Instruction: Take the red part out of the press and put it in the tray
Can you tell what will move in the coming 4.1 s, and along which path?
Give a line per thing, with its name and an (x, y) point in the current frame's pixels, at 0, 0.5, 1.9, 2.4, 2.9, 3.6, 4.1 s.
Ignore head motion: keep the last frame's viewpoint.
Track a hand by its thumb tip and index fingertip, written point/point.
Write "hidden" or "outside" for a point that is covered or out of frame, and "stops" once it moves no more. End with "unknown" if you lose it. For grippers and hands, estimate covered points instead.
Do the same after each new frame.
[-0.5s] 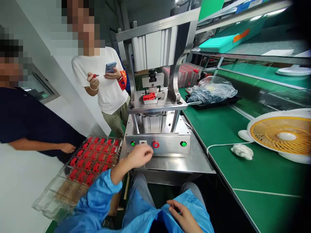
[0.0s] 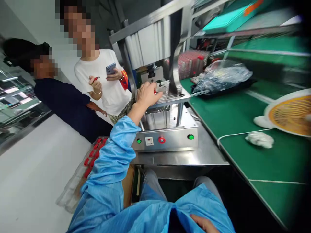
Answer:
red plastic part: (155, 92) (156, 93) (139, 104) (92, 169) (89, 185) (116, 180) (116, 174)
left hand: (160, 92)/(155, 90) (161, 91)/(155, 89) (139, 108)/(139, 107) (86, 167)/(86, 168) (95, 177)/(93, 182) (116, 184)/(119, 184) (115, 187)/(120, 189)

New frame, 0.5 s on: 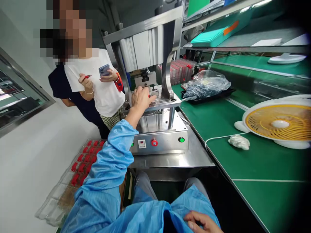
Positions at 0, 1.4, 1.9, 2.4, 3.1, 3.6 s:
red plastic part: (148, 96) (131, 105) (78, 175) (74, 193) (105, 185) (106, 179)
left hand: (153, 94)/(148, 92) (131, 109)/(131, 108) (71, 173)/(72, 174) (82, 184)/(80, 189) (105, 189)/(109, 190) (104, 193)/(109, 194)
right hand: (184, 215)/(184, 223) (179, 212)/(179, 219) (182, 220)/(184, 222) (179, 223)/(182, 224) (185, 224)/(184, 225) (180, 226)/(181, 226)

